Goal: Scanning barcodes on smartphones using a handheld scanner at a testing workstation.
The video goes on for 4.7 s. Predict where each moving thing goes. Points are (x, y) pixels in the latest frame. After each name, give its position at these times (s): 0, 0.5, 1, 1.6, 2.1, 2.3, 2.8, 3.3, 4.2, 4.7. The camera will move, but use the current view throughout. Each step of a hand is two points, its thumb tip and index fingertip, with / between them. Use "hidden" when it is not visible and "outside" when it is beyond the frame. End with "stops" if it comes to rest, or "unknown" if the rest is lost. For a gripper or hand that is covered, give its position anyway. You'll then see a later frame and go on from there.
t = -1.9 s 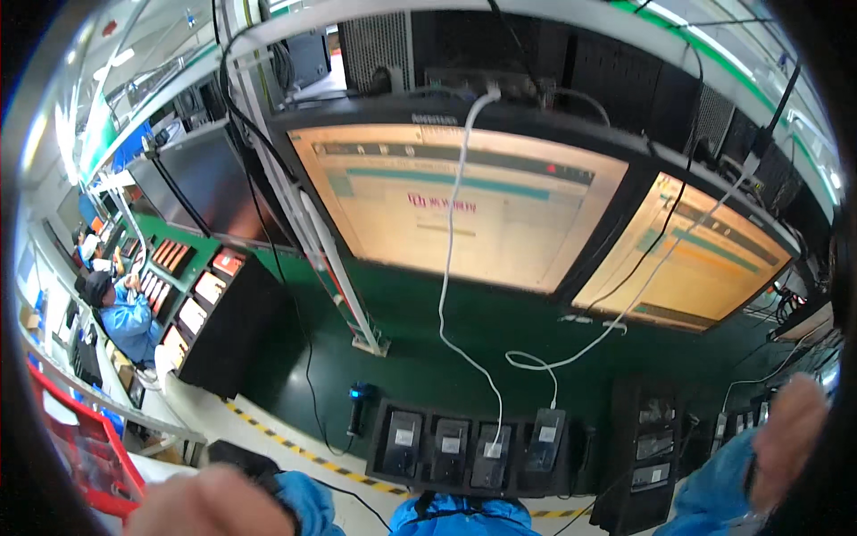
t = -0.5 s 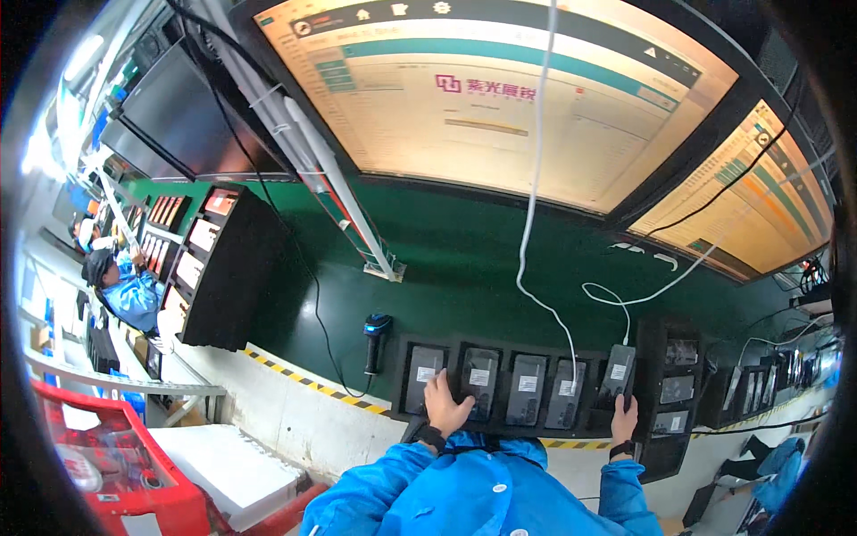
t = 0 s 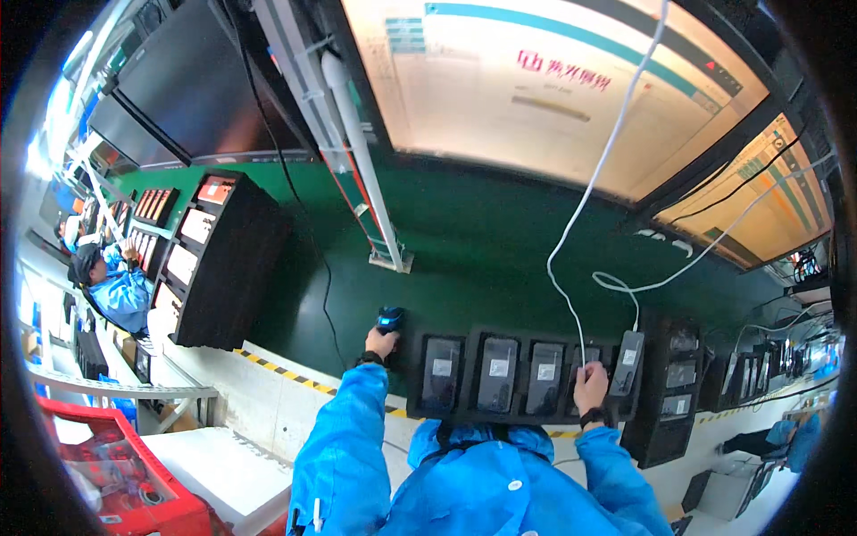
blue and black barcode scanner: (388, 324) (425, 386) (389, 340) (389, 329) stops
white USB cable: (576, 214) (394, 179) (512, 114) (642, 121) (421, 162) (339, 205) (508, 132) stops
white USB cable with a loop: (690, 267) (690, 267) (690, 267) (690, 267) (690, 267) (690, 267) (690, 267) (690, 267) (673, 250) (687, 274)
black foam phone tray: (552, 379) (552, 379) (552, 379) (552, 379) (552, 379) (552, 379) (552, 379) (545, 383) (524, 383) (533, 358)
dark smartphone with barcode label: (441, 374) (441, 374) (441, 374) (441, 374) (447, 381) (448, 389) (442, 330) (433, 353) stops
dark smartphone with barcode label: (627, 363) (627, 363) (627, 363) (627, 363) (627, 363) (627, 363) (627, 363) (623, 367) (588, 382) (607, 346)
left hand: (397, 333)/(389, 329) (435, 403)/(426, 408) (397, 357)/(385, 347) (453, 363)/(432, 331) (466, 386)/(429, 355) (468, 395)/(434, 363) (454, 335)/(432, 308) (465, 373)/(449, 360) (427, 371)/(414, 366) (432, 380)/(421, 370)
right hand: (580, 371)/(587, 368) (516, 368)/(511, 379) (509, 377)/(499, 380) (516, 368)/(506, 370) (458, 367)/(454, 363) (456, 376)/(454, 371) (517, 367)/(516, 356) (630, 379)/(634, 380) (596, 354)/(595, 347) (620, 386)/(622, 382)

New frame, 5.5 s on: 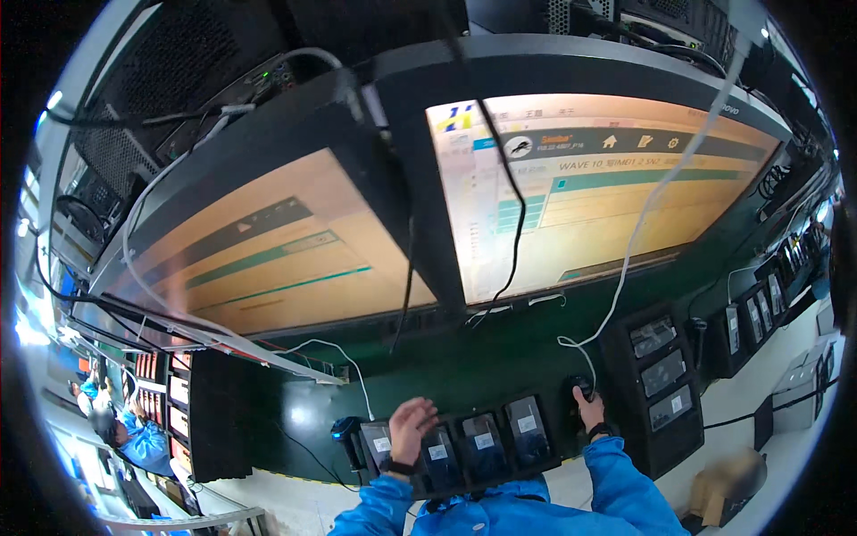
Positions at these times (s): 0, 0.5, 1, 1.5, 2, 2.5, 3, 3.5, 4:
black barcode scanner: (581, 390) (572, 431) (559, 450) (553, 433) (578, 399) stops
white USB cable with a loop: (627, 261) (627, 261) (627, 261) (627, 261) (627, 261) (515, 270) (573, 284) (496, 301) (509, 375)
black foam phone tray: (515, 319) (529, 266) stops
dark smartphone with barcode label: (528, 430) (528, 430) (528, 430) (528, 430) (528, 434) (537, 428) (541, 447) (533, 422) (531, 423)
left hand: (421, 411)/(422, 402) (475, 469)/(474, 451) (481, 462)/(477, 446) (480, 462)/(475, 451) (522, 435)/(514, 418) (528, 424)/(519, 407) (533, 444)/(527, 427) (497, 457)/(493, 451) (471, 478)/(473, 476)
right hand: (576, 390)/(589, 389) (576, 430)/(576, 430) (573, 451)/(573, 449) (556, 437)/(560, 437) (567, 402)/(582, 402) (557, 389)/(552, 388) (549, 421)/(545, 417) (527, 387)/(527, 374) (575, 459)/(571, 454)

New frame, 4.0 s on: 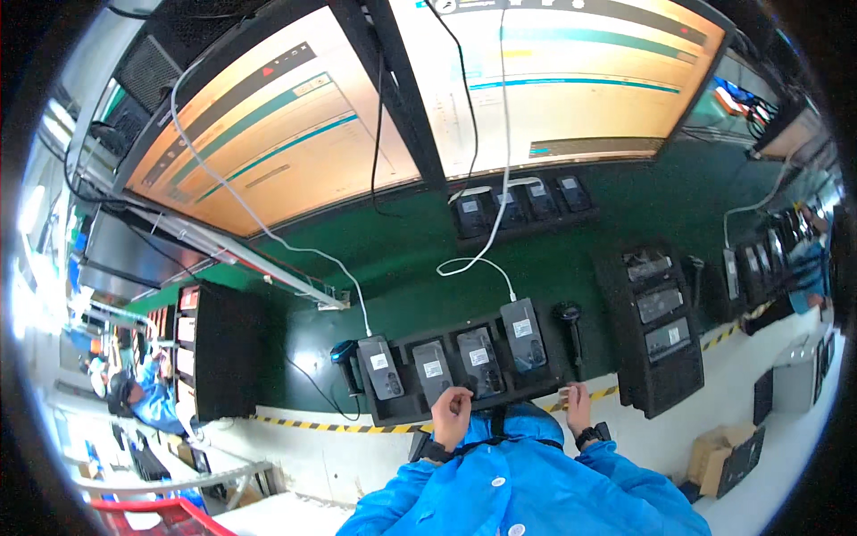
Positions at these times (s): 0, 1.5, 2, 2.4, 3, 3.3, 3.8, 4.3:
left hand: (466, 397)/(468, 395) (642, 496)/(642, 491) (691, 435)/(689, 431) (726, 407)/(725, 405) (726, 346)/(722, 342) (726, 311)/(719, 303) (731, 309)/(718, 305) (726, 293)/(714, 300)
right hand: (573, 389)/(569, 385) (659, 487)/(653, 484) (670, 508)/(666, 510) (676, 497)/(672, 498) (774, 320)/(770, 320) (764, 250)/(763, 246) (752, 233)/(750, 239) (773, 274)/(773, 273)

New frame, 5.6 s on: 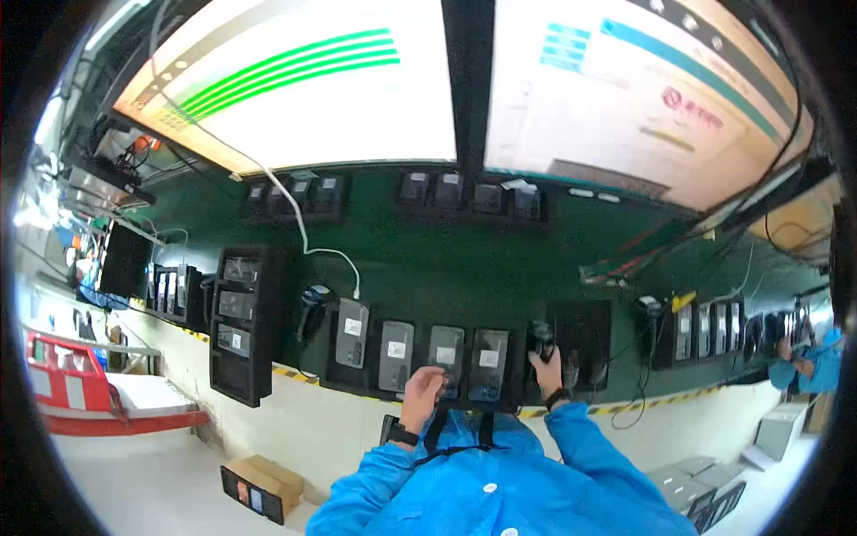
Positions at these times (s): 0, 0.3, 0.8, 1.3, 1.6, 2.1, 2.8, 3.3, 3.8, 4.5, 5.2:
black handheld barcode scanner: (541, 340) (524, 377) (532, 370) (542, 343) stops
black barcode scanner with label: (313, 303) (313, 303) (313, 303) (313, 303) (313, 303) (313, 303) (313, 303) (313, 303) (313, 303) (380, 370) (327, 315)
gray smartphone with barcode label: (489, 364) (489, 364) (489, 364) (498, 362) (501, 372) (497, 390) (503, 343) (500, 352) stops
gray smartphone with barcode label: (352, 332) (352, 332) (352, 332) (352, 332) (352, 332) (352, 332) (359, 322) (367, 341) (352, 350) stops
white USB cable: (241, 154) (241, 154) (241, 154) (241, 154) (241, 154) (241, 154) (241, 154) (262, 164) (331, 173) (311, 178) (329, 161)
thin black USB cable: hidden hidden hidden hidden (547, 270) (518, 291) hidden hidden hidden hidden hidden
left hand: (438, 375)/(441, 369) (468, 377)/(468, 369) (483, 369)/(482, 359) (499, 366)/(488, 345) (499, 369)/(498, 351) (499, 385)/(500, 369) (367, 329)/(352, 311) (378, 350)/(374, 329) (348, 333)/(339, 315) (383, 386)/(376, 382) (333, 330)/(324, 319)
right hand: (536, 353)/(543, 348) (528, 399)/(532, 383) (533, 391)/(541, 382) (549, 347)/(546, 352) (527, 347)/(521, 343) (517, 376)/(514, 370) (458, 319)/(472, 298) (383, 309)/(387, 307) (455, 329)/(444, 337) (442, 352)/(429, 351) (408, 341)/(425, 344)

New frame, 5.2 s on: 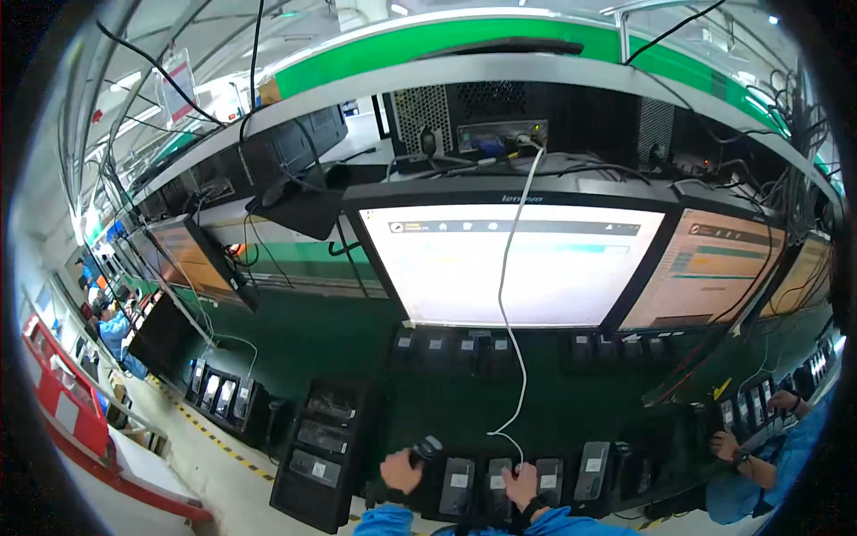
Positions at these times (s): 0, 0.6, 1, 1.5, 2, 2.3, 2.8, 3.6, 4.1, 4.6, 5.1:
white USB cable: hidden hidden hidden hidden hidden hidden (238, 285) (238, 285) (238, 285) (238, 285) (315, 289)
gray smartphone with barcode label: (498, 485) (513, 485) (517, 488) (506, 472) (499, 479) (499, 479) (499, 479) hidden hidden hidden hidden
white USB cable: (505, 319) (520, 345) (498, 366) (518, 309) (507, 396) (507, 396) (507, 396) hidden hidden hidden hidden
left hand: (423, 466)/(414, 456) (508, 488)/(508, 475) (513, 491)/(513, 479) (468, 518)/(461, 507) outside outside outside (239, 509)/(242, 507) (207, 409)/(208, 406) (220, 375)/(218, 366) (204, 387)/(205, 378)
right hand: (500, 473)/(514, 474) (536, 461)/(527, 470) (526, 477)/(525, 476) (523, 435)/(526, 424) outside outside outside (239, 476)/(245, 479) (215, 417)/(218, 420) (224, 387)/(226, 390) (220, 369)/(221, 380)

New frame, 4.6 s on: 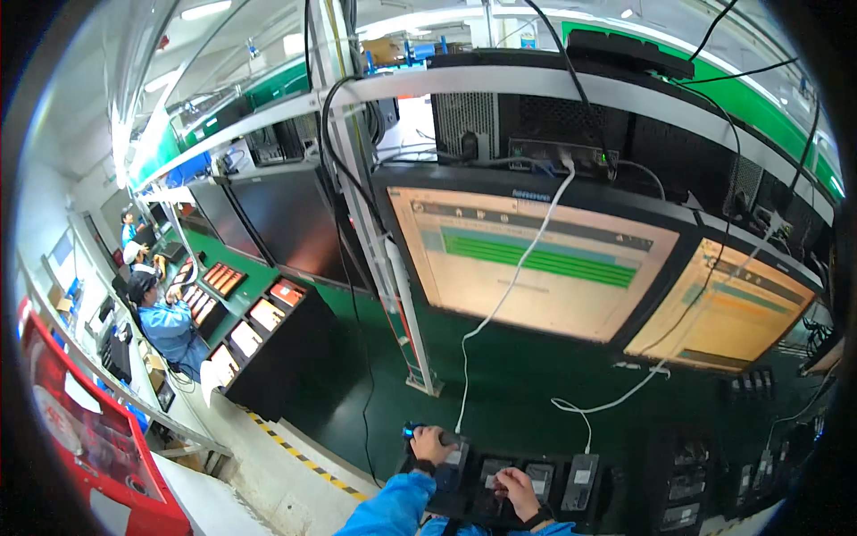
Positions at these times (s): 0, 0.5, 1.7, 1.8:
blue and black barcode scanner: (411, 433) (411, 433) (436, 485) (444, 487)
white USB cable: (509, 289) (568, 313) (511, 307) (507, 304)
dark smartphone with barcode label: (451, 460) (461, 479) (452, 465) (452, 465)
left hand: (450, 445)/(442, 431) (458, 482)/(457, 467) (444, 499)/(440, 496) (452, 503)/(446, 501)
right hand: (500, 474)/(497, 476) (490, 449)/(482, 463) (491, 479)/(507, 477) (491, 478)/(506, 476)

